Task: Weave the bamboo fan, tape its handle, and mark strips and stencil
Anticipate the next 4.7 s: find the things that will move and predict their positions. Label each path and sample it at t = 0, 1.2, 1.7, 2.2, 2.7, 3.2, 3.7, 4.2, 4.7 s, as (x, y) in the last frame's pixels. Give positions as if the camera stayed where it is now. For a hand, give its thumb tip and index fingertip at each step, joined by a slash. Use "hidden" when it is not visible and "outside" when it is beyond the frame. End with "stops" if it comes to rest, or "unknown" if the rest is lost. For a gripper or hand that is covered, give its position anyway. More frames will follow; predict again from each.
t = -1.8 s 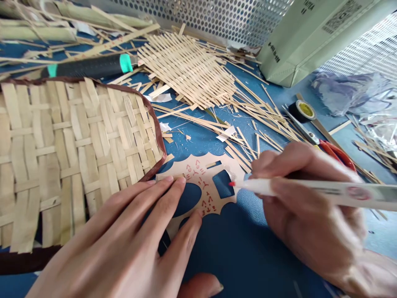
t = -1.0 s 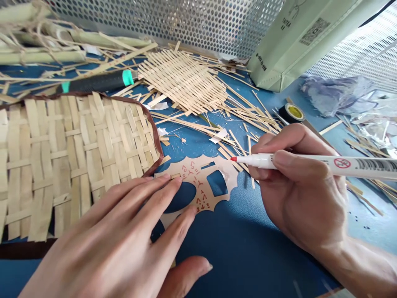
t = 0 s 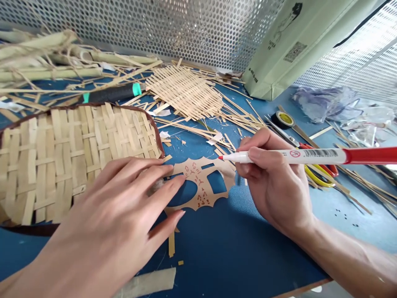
red and white whiteboard marker: (313, 156) (304, 168) (315, 150) (311, 159) (269, 176) (278, 191) (300, 178) hidden (330, 170)
tan scalloped stencil with cutouts: (198, 182) (198, 181) (204, 187) (210, 194) (200, 211) (195, 233) (188, 240) (190, 235) (193, 235)
left hand: (177, 202)/(185, 180) (179, 214)/(193, 209) (176, 208)/(190, 194) (196, 226)/(206, 206) (178, 196)/(188, 191) (200, 269)/(213, 230) (206, 284)/(204, 246) (210, 285)/(213, 223) (214, 274)/(208, 218)
right hand: (243, 148)/(247, 159) (228, 168)/(238, 182) (244, 137)/(246, 143) (248, 127)/(230, 137) (222, 156)/(218, 160) (220, 162)/(208, 162) (232, 141)/(220, 147) (307, 119)/(255, 135) (282, 155)/(236, 181)

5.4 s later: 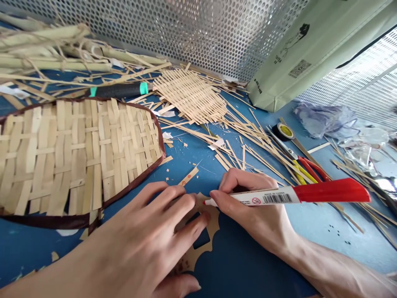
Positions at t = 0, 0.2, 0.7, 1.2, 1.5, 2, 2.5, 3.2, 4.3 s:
red and white whiteboard marker: (285, 195) (283, 195) (294, 189) (290, 189) (311, 206) (293, 197) (271, 199) (301, 201) (290, 200)
left hand: (204, 280)/(199, 229) (204, 279)/(200, 227) (206, 277)/(200, 226) (208, 282)/(201, 227) (206, 281)/(209, 229) (205, 280)/(205, 229) (204, 280)/(206, 227) (204, 276)/(207, 229) (206, 275)/(211, 227)
right hand: (207, 191)/(229, 207) (208, 190)/(228, 206) (217, 186)/(237, 203) (214, 186)/(234, 202) (220, 189)/(243, 209) (216, 189)/(237, 209) (218, 184)/(234, 208) (220, 187)/(239, 206) (212, 196)/(232, 210)

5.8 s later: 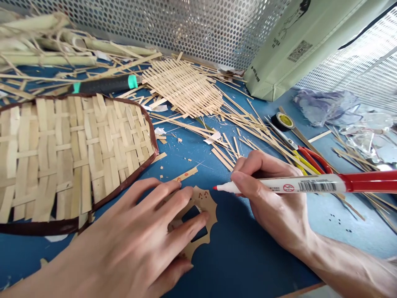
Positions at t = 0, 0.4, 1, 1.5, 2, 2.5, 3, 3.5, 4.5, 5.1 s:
red and white whiteboard marker: hidden (317, 195) (322, 190) (293, 194) (290, 194) (293, 195) (299, 186) (296, 187) (311, 193) (296, 189)
left hand: (196, 252)/(205, 220) (192, 295)/(209, 228) outside/(207, 236) outside/(209, 219) (193, 290)/(206, 222) (187, 282)/(207, 223) outside/(204, 226) outside/(206, 223) outside/(209, 221) outside/(206, 223)

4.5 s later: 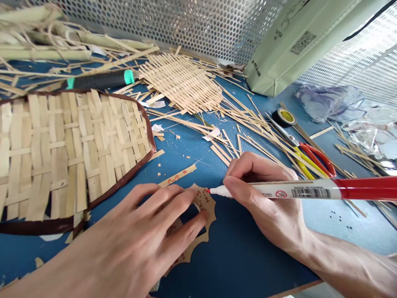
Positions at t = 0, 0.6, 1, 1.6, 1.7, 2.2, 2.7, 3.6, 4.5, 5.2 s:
red and white whiteboard marker: (313, 190) (297, 186) (298, 186) (298, 186) (298, 186) (299, 186) (312, 204) (256, 227) (248, 232) (286, 216)
tan scalloped stencil with cutouts: (182, 229) (182, 229) (183, 229) (183, 229) (182, 229) (182, 229) (181, 227) (173, 239) (180, 238) (180, 242)
left hand: outside/(208, 219) outside/(204, 220) outside/(205, 220) (181, 296)/(204, 220) (178, 291)/(204, 221) (182, 268)/(206, 222) (174, 239)/(209, 209) (173, 225)/(179, 198) (177, 221)/(184, 197) (181, 222)/(193, 198)
right hand: (221, 177)/(236, 194) (212, 185)/(233, 201) (213, 184)/(232, 201) (212, 187)/(234, 202) (212, 188)/(234, 203) (211, 187)/(233, 202) (221, 172)/(226, 172) (199, 203)/(197, 181) (211, 206)/(200, 191) (222, 178)/(219, 164)

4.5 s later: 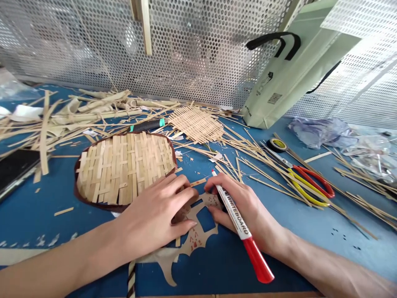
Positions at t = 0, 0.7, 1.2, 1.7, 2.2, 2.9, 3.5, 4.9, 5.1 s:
red and white whiteboard marker: (239, 222) (261, 209) (268, 185) (268, 184) (279, 207) (270, 215) (265, 213) (259, 190) (258, 193)
tan scalloped stencil with cutouts: (192, 228) (193, 228) (194, 230) (194, 228) (196, 221) (198, 209) (195, 210) (226, 194) (230, 201)
short bamboo strip with red marks: (197, 183) (197, 183) (197, 183) (197, 183) (197, 183) (197, 183) (197, 183) (193, 194) (200, 218)
left hand: (190, 219)/(196, 200) (193, 216)/(202, 199) (206, 269)/(214, 223) (187, 252)/(204, 225) unknown
right hand: (214, 207)/(206, 192) (221, 185)/(218, 175) (213, 188)/(223, 198) (214, 187)/(226, 199) (225, 176)/(219, 177) (220, 188)/(225, 179) (218, 185)/(219, 181) (234, 178)/(232, 173) (234, 181)/(231, 177)

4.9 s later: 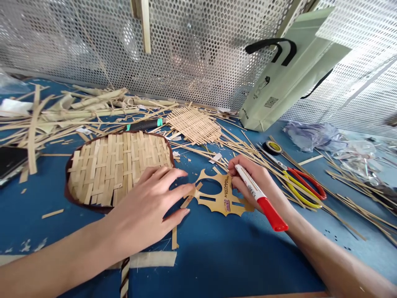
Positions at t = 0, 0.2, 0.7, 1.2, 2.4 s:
red and white whiteboard marker: (256, 192) (256, 195) (275, 184) (269, 188) (267, 187)
tan scalloped stencil with cutouts: (223, 195) (228, 203) (239, 188) (235, 192) (225, 195)
short bamboo strip with red marks: (190, 196) (198, 221) (208, 224) (195, 209) (192, 203)
left hand: (184, 200)/(195, 193) (190, 219)/(202, 220) (199, 281)/(211, 241) (197, 253)/(187, 242) (190, 214)/(196, 214)
right hand: (232, 180)/(230, 175) (232, 183)/(229, 179) (243, 166)/(242, 163) (238, 171)/(235, 167) (215, 192)/(219, 201)

